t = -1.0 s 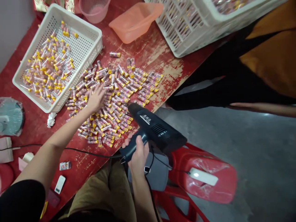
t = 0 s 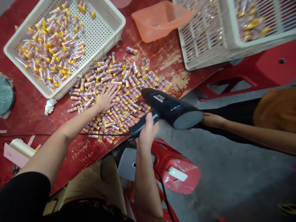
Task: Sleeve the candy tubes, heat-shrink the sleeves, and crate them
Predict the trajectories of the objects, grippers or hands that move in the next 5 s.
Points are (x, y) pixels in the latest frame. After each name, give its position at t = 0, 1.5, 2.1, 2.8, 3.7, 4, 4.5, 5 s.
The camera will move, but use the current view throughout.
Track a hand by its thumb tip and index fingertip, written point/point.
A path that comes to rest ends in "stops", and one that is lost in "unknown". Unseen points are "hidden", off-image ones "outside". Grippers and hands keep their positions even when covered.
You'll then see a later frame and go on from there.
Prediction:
black heat gun: (166, 109) (185, 149) (166, 130) (159, 157) (188, 158) (134, 144) (136, 143) (208, 149)
pile of sleeved candy tubes: (116, 97) (119, 94) (122, 94) (122, 92) (123, 91) (123, 94) (122, 92) (111, 93)
left hand: (119, 102)/(119, 89) (142, 117)/(149, 109) (116, 117)/(116, 103) (120, 140)/(123, 128) (127, 132)/(133, 124) (101, 135)/(101, 123) (104, 132)/(98, 115) (174, 85)/(178, 77)
right hand: (149, 114)/(146, 118) (166, 151)/(158, 147) (153, 135)/(148, 134) (145, 164)/(140, 160) (166, 161)/(160, 154) (129, 156)/(125, 157) (129, 154)/(126, 155) (178, 140)/(175, 134)

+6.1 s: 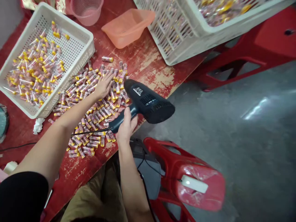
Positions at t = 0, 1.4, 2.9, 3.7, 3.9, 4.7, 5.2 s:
black heat gun: (144, 102) (145, 159) (114, 87) (108, 73) (100, 70) (109, 83) (83, 82)
pile of sleeved candy tubes: (92, 108) (94, 109) (92, 111) (95, 113) (92, 113) (91, 113) (86, 116)
left hand: (113, 82)/(116, 75) (118, 100)/(122, 91) (91, 98)/(91, 88) (104, 100)/(104, 92) (94, 104)/(98, 102) (85, 94)/(86, 92) (71, 98)/(71, 91)
right hand: (128, 109)/(127, 111) (128, 163)/(128, 159) (100, 93)/(106, 100) (96, 83)/(103, 90) (92, 84)/(99, 91) (96, 96)/(103, 102) (77, 99)/(86, 105)

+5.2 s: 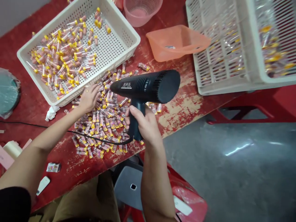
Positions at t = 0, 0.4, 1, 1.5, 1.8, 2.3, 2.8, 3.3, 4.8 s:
black heat gun: (142, 88) (182, 86) (183, 104) (177, 124) (137, 150) (97, 180) (78, 179) (60, 153) (17, 146)
pile of sleeved candy tubes: (107, 116) (115, 112) (115, 113) (119, 111) stops
left hand: (99, 93)/(99, 86) (113, 102)/(116, 99) (89, 102)/(92, 101) (49, 138)/(55, 128) (38, 165)/(44, 155) (55, 172)/(60, 166) (53, 172)/(57, 165) (54, 171)/(58, 165) unknown
right hand: (130, 104)/(130, 111) (157, 91)/(155, 97) (165, 105)/(162, 110) (159, 125)/(156, 128) (122, 158)/(122, 154) (86, 199)/(92, 193) (67, 192)/(74, 189) (57, 156)/(67, 151) (28, 149)/(35, 145)

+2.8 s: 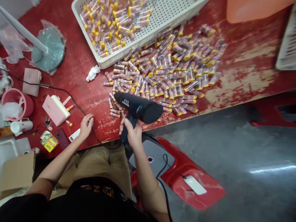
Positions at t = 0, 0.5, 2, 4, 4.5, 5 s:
black heat gun: (137, 109) (121, 85) (75, 84) hidden hidden (87, 91)
right hand: (125, 118)/(124, 123) (111, 95)/(115, 96) (75, 94)/(78, 95) unknown

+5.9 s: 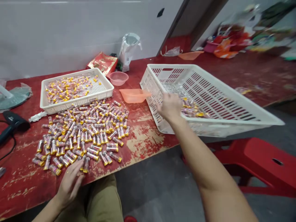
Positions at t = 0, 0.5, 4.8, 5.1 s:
orange plastic scoop: (135, 96) (134, 86) hidden (210, 80)
large white slotted crate: (199, 101) (199, 98) hidden (242, 166)
left hand: (80, 177)/(83, 164) (118, 116)/(117, 110) unknown
right hand: (155, 104)/(160, 97) (138, 98)/(134, 97) unknown

